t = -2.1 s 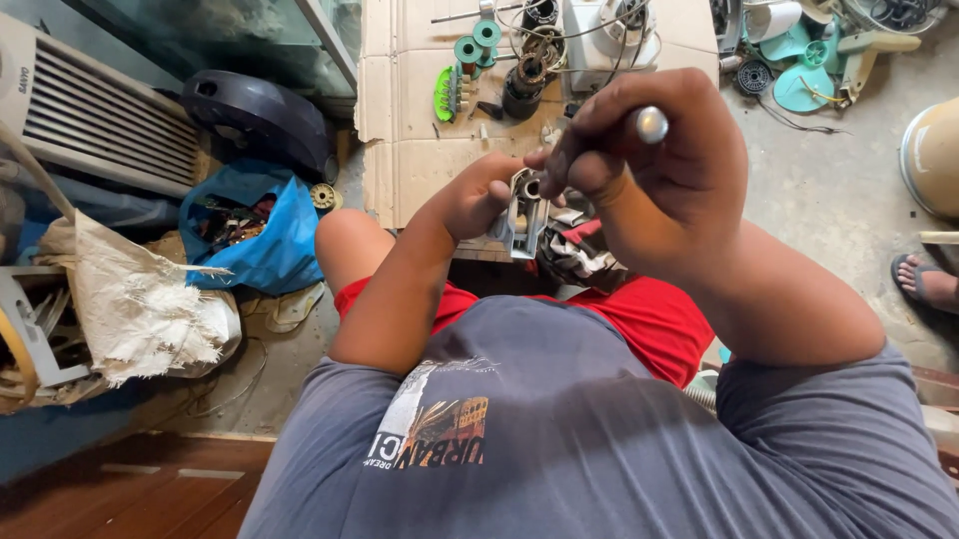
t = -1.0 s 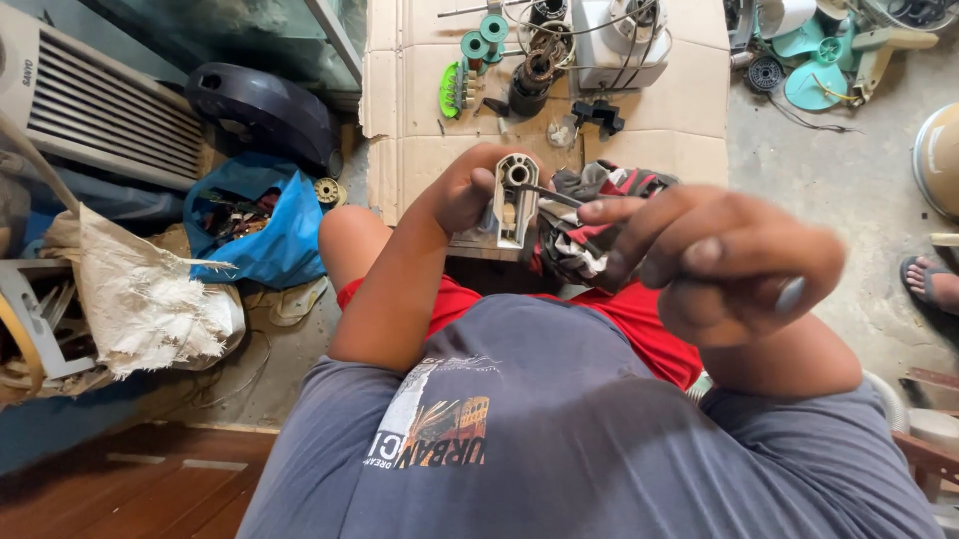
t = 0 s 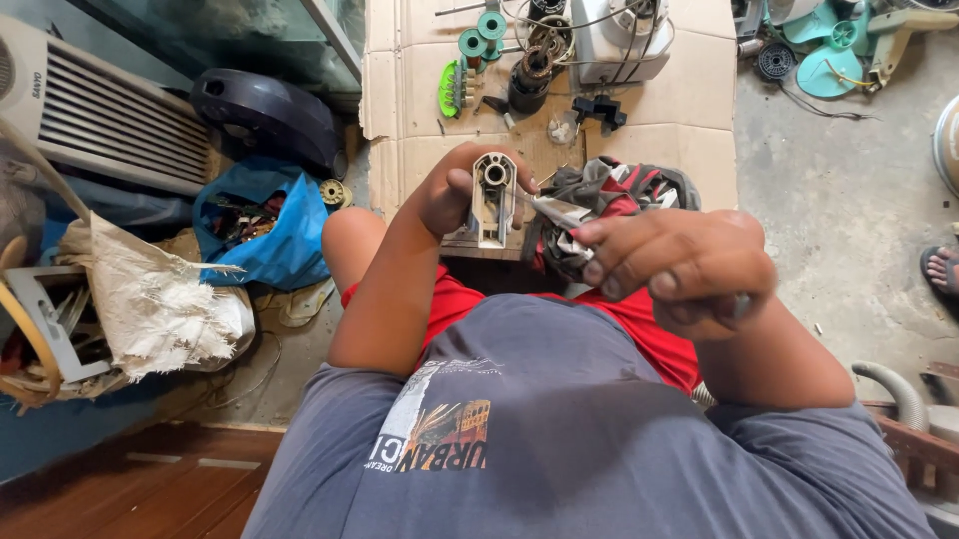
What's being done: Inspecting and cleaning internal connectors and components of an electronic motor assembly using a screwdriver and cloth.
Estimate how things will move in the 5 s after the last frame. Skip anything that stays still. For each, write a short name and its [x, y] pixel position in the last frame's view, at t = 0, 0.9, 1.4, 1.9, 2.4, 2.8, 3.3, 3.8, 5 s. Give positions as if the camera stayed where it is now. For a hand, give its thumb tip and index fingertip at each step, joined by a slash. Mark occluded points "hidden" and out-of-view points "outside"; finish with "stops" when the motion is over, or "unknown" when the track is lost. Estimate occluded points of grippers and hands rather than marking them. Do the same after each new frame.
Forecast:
white plastic appliance housing with green dial: [493, 204] [495, 208] [484, 203] [489, 210] [494, 211] [501, 214] [505, 214] [522, 201] [549, 206]
orange-handled screwdriver: [599, 240] [582, 239] [585, 237] [591, 229] [592, 241] [599, 239] [605, 242] [632, 244] [635, 258]
left hand: [439, 173]/[529, 183] [445, 177]/[528, 187] [430, 176]/[523, 185] [437, 180]/[528, 191] [452, 184]/[526, 197] [468, 189]/[532, 198] [470, 185]/[534, 198] [488, 191]/[547, 174] [527, 199]/[575, 178]
right hand: [671, 315]/[646, 294] [683, 329]/[622, 304] [606, 276]/[623, 265] [617, 248]/[637, 248] [607, 279]/[650, 260] [619, 273]/[657, 251] [624, 274]/[662, 247] [651, 290]/[694, 264] [643, 305]/[696, 297]

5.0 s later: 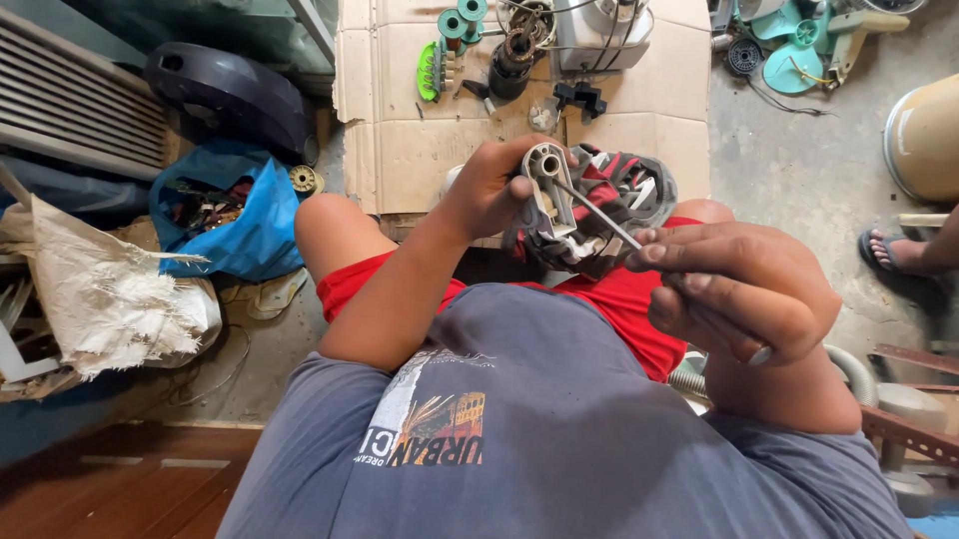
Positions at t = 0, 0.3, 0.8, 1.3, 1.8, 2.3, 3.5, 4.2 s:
white plastic appliance housing with green dial: [545, 195] [547, 192] [544, 187] [541, 194] [539, 206] [542, 211] [548, 213] [488, 171]
orange-handled screwdriver: [641, 250] [618, 255] [619, 251] [594, 247] [689, 246] [628, 250] [704, 230] [646, 187]
left hand: [526, 188]/[571, 166] [529, 185]/[570, 164] [525, 182]/[570, 158] [525, 185]/[567, 168] [517, 202]/[564, 177] [517, 209]/[566, 186] [524, 210]/[572, 191] [443, 173]/[514, 145]
right hand: [647, 298]/[705, 291] [609, 287]/[653, 292] [614, 291]/[655, 291] [590, 279]/[618, 278] [732, 301]/[806, 279] [627, 300]/[678, 285] [744, 252]/[795, 220] [667, 189]/[679, 185]

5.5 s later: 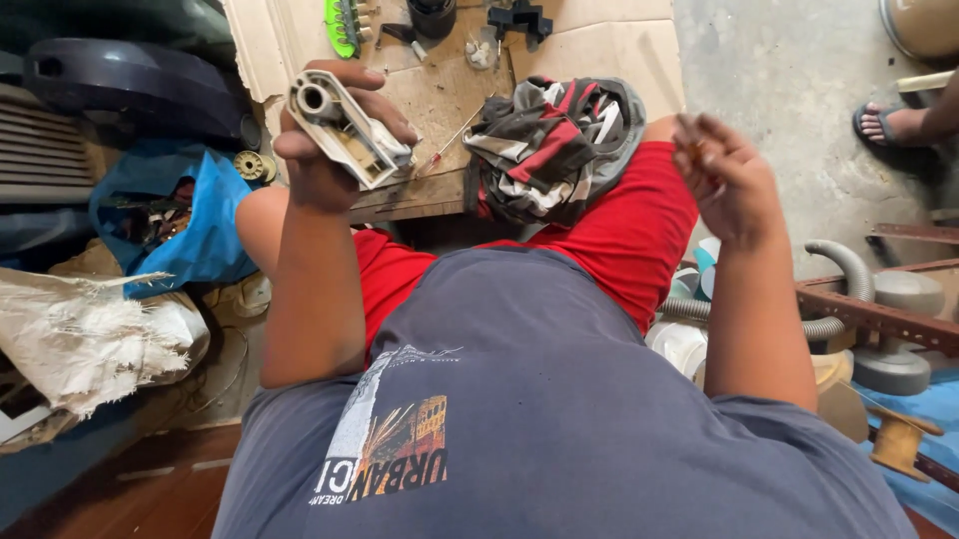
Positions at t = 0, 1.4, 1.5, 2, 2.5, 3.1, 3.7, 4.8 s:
white plastic appliance housing with green dial: [351, 135] [368, 141] [376, 141] [368, 137] [358, 137] [422, 147] [425, 153] [406, 151]
orange-handled screwdriver: [695, 147] [625, 198] [614, 199] [610, 204] [602, 197] [507, 145] [485, 142] [444, 80]
red, grey and white striped cloth: [551, 150] [551, 150] [551, 150] [551, 150] [558, 144] [553, 155] [558, 160] [537, 180]
left hand: [278, 159]/[370, 83] [300, 174]/[386, 98] [304, 172]/[391, 100] [293, 171]/[383, 93] [280, 169]/[374, 96] [400, 81]/[454, 53] [407, 77]/[434, 87] [356, 72]/[406, 27]
right hand: [707, 159]/[702, 119] [637, 216]/[634, 195] [623, 213]/[615, 193] [615, 217]/[607, 201] [604, 207]/[599, 182] [519, 168]/[505, 136] [500, 160]/[484, 139] [425, 79]/[429, 69]

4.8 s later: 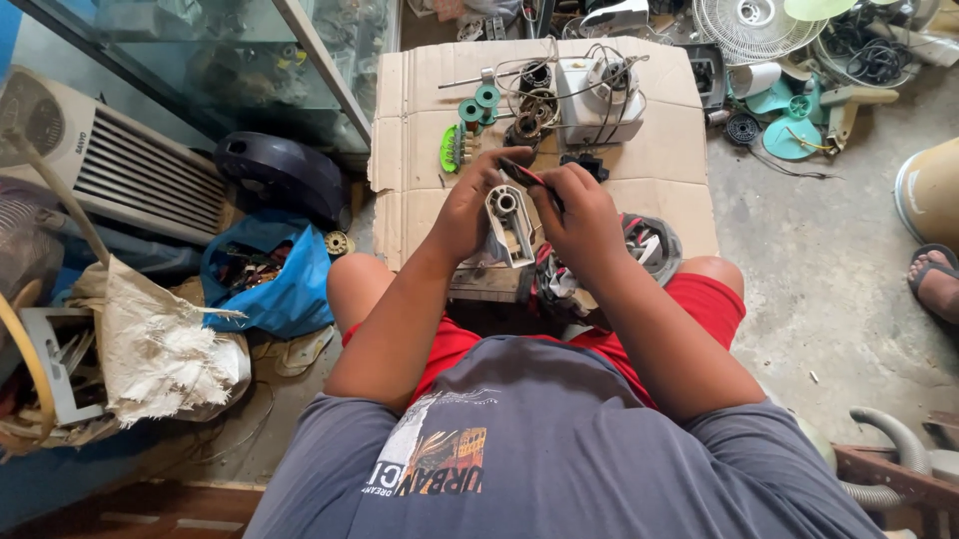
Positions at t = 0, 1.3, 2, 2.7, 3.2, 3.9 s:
white plastic appliance housing with green dial: [509, 228] [536, 239] [493, 227] [484, 221] [487, 225] [528, 242]
orange-handled screwdriver: [545, 189] hidden hidden hidden hidden [686, 225]
red, grey and white striped cloth: [602, 262] [610, 258] [589, 268] [596, 263] [586, 272] [573, 284]
left hand: [496, 171]/[528, 154] [531, 184]/[547, 151] [477, 172]/[504, 149] [436, 225]/[506, 182] [446, 231]/[510, 185] [511, 236]/[543, 207]
right hand: [533, 185]/[537, 181] [556, 178]/[543, 190] [633, 238]/[608, 238] [594, 237]/[578, 232] [604, 199]/[603, 186] [593, 254]/[586, 238]

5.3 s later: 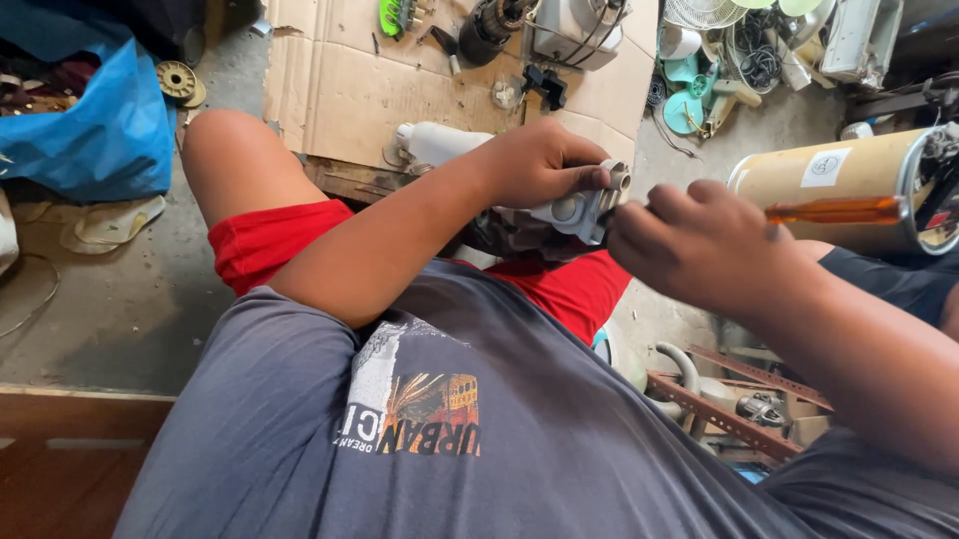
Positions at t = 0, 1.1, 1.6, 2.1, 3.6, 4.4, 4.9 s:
white plastic appliance housing with green dial: [502, 168] [496, 167] [497, 151] [512, 146] [493, 143] [501, 113] [512, 118]
orange-handled screwdriver: [757, 214] [748, 195] [784, 196] [754, 225] [703, 245] [743, 251] [724, 249]
red, grey and white striped cloth: [539, 237] [534, 231] [595, 235] [624, 162] [622, 182] [625, 191] [632, 186]
left hand: [606, 180]/[597, 186] [603, 170]/[594, 176] [596, 188]/[583, 140] [593, 215]/[581, 157] [588, 208]/[583, 155] [587, 182]/[575, 140] [586, 182]/[574, 161]
right hand: [633, 220]/[623, 216] [637, 223]/[625, 217] [676, 213]/[649, 204] [649, 205]/[637, 191] [641, 224]/[639, 209] [683, 252]/[671, 209] [654, 243]/[646, 209]

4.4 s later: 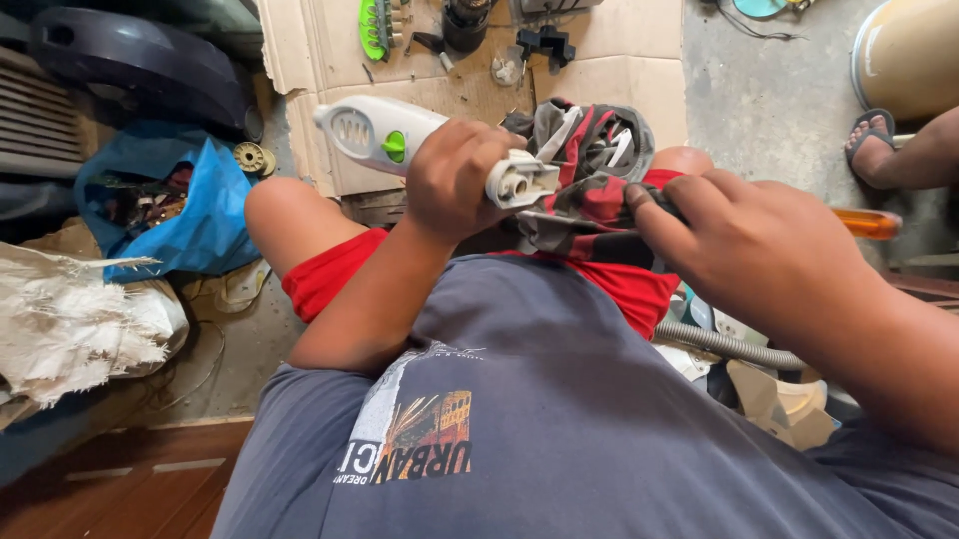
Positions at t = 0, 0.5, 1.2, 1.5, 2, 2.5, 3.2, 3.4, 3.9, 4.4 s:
white plastic appliance housing with green dial: [427, 150] [433, 154] [420, 145] [409, 149] [408, 161] [404, 159] [406, 158] [407, 159] [387, 152] [431, 143]
orange-handled screwdriver: [749, 211] [720, 216] [725, 212] [707, 202] [698, 207] [707, 205] [702, 201] [701, 198] [713, 206] [741, 209]
red, grey and white striped cloth: [587, 180] [590, 174] [581, 179] [577, 174] [574, 175] [567, 192] [574, 185] [578, 181] [585, 192] [598, 188]
left hand: [546, 180]/[512, 146] [541, 183]/[511, 173] [544, 182]/[518, 147] [546, 187]/[516, 143] [558, 194]/[521, 141] [541, 202]/[523, 138] [539, 198]/[514, 132] [538, 192]/[514, 132] [518, 188]/[503, 141] [539, 199]/[489, 164]
right hand: [676, 229]/[645, 185] [635, 229]/[611, 195] [648, 230]/[618, 191] [643, 210]/[615, 169] [624, 204]/[601, 171] [639, 220]/[603, 176] [618, 210]/[600, 181] [615, 201]/[595, 173] [641, 236]/[632, 213] [668, 217]/[641, 187]

